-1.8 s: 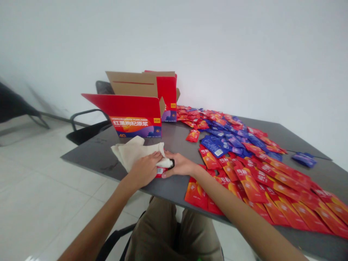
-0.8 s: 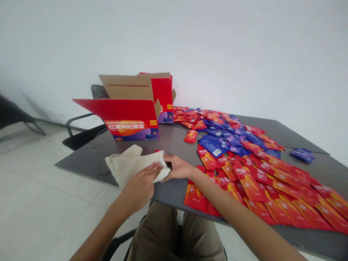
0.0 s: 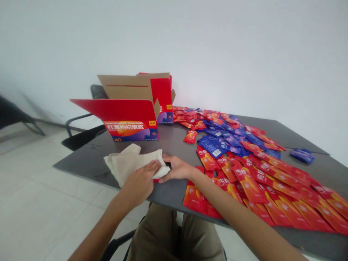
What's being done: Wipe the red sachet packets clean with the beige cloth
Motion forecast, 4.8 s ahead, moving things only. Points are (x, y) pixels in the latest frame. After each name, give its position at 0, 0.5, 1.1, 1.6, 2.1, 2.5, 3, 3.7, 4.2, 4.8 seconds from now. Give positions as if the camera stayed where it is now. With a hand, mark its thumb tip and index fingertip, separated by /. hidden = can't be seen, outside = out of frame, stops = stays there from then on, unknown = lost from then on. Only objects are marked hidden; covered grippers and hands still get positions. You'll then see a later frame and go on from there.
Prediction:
left hand: (149, 176)/(161, 164) (149, 181)/(161, 167) (150, 170)/(159, 160) (150, 169)/(158, 158) (149, 173)/(160, 161) (149, 171)/(158, 159) (150, 177)/(161, 164) (150, 168)/(158, 158) (149, 168)/(158, 159) (150, 181)/(162, 167)

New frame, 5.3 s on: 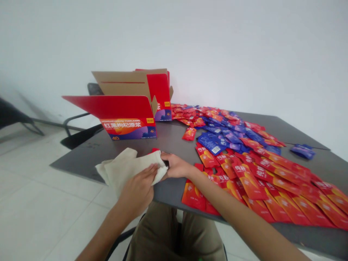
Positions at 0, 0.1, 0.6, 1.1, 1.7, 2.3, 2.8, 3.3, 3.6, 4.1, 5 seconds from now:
beige cloth: (126, 169) (126, 163) (126, 159) (124, 160) (125, 168) (124, 161) stops
left hand: (149, 181)/(160, 167) (149, 173)/(159, 161) (148, 168)/(158, 157) (148, 169)/(157, 159) (147, 178)/(158, 164) (148, 169)/(157, 159) (148, 167)/(155, 158) (149, 171)/(157, 159) (148, 171)/(158, 159) (147, 167)/(155, 158) (147, 169)/(156, 158)

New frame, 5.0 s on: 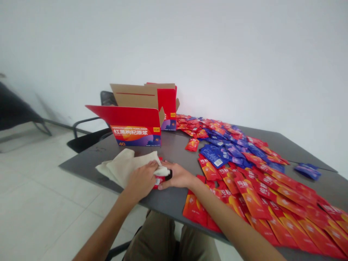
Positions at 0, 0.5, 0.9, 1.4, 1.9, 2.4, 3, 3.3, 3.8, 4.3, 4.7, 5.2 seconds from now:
beige cloth: (127, 167) (129, 167) (129, 166) (128, 168) (128, 174) (128, 177) (125, 170) (127, 177) (126, 177) (126, 170) (127, 171) (124, 168)
left hand: (150, 177)/(158, 166) (149, 179)/(158, 167) (150, 177)/(158, 166) (150, 179)/(158, 168) (149, 185)/(160, 172) (148, 190)/(161, 177) (148, 179)/(158, 169) (149, 191)/(161, 177) (149, 188)/(160, 174) (150, 180)/(160, 169) (149, 182)/(160, 171) (149, 177)/(158, 167)

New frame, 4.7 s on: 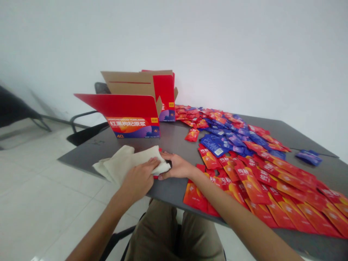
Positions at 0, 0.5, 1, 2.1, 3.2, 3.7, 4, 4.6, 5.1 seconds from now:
beige cloth: (126, 163) (123, 160) (126, 158) (126, 169) (126, 158) (127, 162) (126, 157) (125, 169) (126, 171)
left hand: (149, 173)/(160, 163) (149, 168)/(157, 159) (149, 167)/(157, 158) (148, 179)/(160, 166) (148, 167)/(155, 156) (149, 172)/(158, 160) (149, 167)/(157, 157) (148, 178)/(159, 165) (149, 181)/(160, 167)

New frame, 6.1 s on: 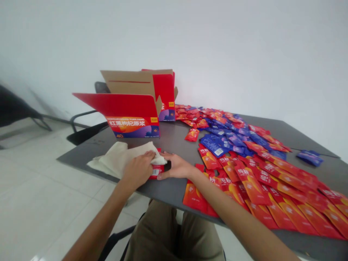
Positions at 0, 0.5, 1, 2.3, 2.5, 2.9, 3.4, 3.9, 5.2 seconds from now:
beige cloth: (122, 159) (124, 158) (125, 162) (124, 163) (124, 169) (122, 172) (125, 164) (121, 159) (123, 160)
left hand: (147, 166)/(154, 156) (148, 166)/(155, 158) (148, 172)/(156, 159) (148, 172)/(156, 159) (148, 178)/(159, 165) (147, 181)/(159, 166) (148, 174)/(159, 162) (147, 167)/(155, 157) (147, 167)/(154, 156)

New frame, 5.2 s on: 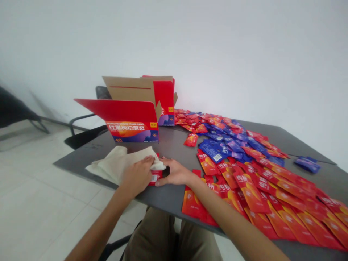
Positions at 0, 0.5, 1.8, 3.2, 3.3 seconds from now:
beige cloth: (121, 164) (123, 166) (122, 166) (122, 177) (123, 172)
left hand: (146, 171)/(153, 160) (146, 176)/(155, 164) (146, 174)/(154, 162) (147, 185)/(158, 171) (146, 180)/(157, 167)

